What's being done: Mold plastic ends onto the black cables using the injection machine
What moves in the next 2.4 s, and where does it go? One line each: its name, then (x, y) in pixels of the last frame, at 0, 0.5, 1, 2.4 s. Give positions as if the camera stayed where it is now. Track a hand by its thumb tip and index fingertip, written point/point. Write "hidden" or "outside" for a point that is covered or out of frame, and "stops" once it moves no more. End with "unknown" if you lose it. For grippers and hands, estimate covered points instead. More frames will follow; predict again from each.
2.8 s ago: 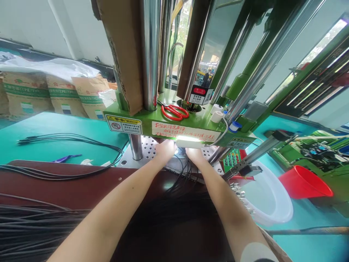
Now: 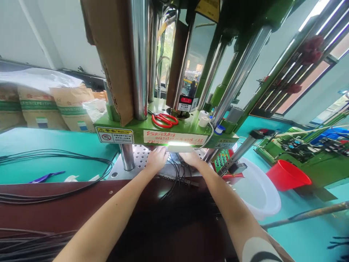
left hand: (168, 153)/(167, 152) (178, 155)/(177, 152) (171, 155)/(168, 149) (148, 212)/(153, 199)

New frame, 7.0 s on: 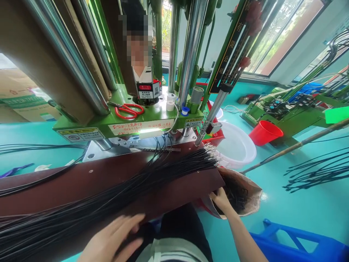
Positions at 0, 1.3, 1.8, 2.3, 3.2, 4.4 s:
bunch of black cables: hidden (180, 159) (177, 150) (188, 213) (194, 198) (186, 197)
left hand: (138, 235)/(137, 217) (173, 167)/(172, 169) (172, 159)/(169, 162) (183, 250)/(185, 234) (205, 200)/(198, 208) (198, 181)/(197, 190)
right hand: (209, 189)/(208, 182) (207, 164)/(202, 150) (194, 173)/(186, 161) (181, 203)/(165, 210) (186, 172)/(184, 179) (186, 177)/(176, 161)

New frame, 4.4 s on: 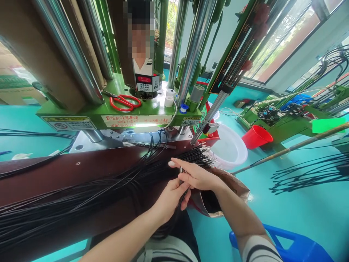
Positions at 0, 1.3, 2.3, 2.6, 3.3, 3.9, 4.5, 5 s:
bunch of black cables: (179, 195) hidden (169, 205) (170, 205) (168, 206) (168, 206) (167, 203) (165, 203)
slotted metal jig bar: (156, 146) (184, 155) (186, 156) (186, 156) (182, 156) (178, 161) stops
right hand: (180, 175)/(171, 158) (192, 170)/(187, 162) (192, 170)/(188, 162) (194, 170)/(189, 162) (192, 172)/(187, 164) (188, 176)/(184, 166) stops

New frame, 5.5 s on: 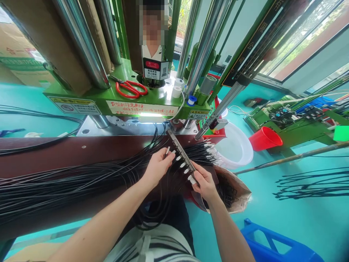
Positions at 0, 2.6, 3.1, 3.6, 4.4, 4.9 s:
bunch of black cables: (166, 193) (166, 161) stops
slotted metal jig bar: (182, 152) (178, 147) (165, 145) stops
right hand: (194, 170)/(188, 161) (195, 152)/(189, 146) (181, 143)/(173, 141) (182, 143)/(176, 141) (182, 138)/(176, 138) (153, 103)/(154, 100)

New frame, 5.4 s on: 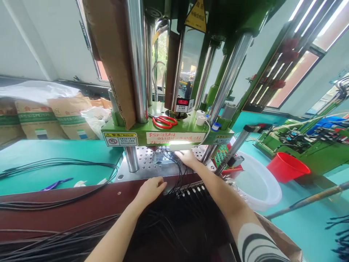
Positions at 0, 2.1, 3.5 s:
bunch of black cables: (182, 173) (194, 182) hidden
slotted metal jig bar: hidden (175, 157) (180, 173)
left hand: (166, 183)/(162, 189) (193, 168)/(199, 171) unknown
right hand: (176, 151)/(175, 149) (190, 147)/(189, 151) (201, 174)/(197, 171)

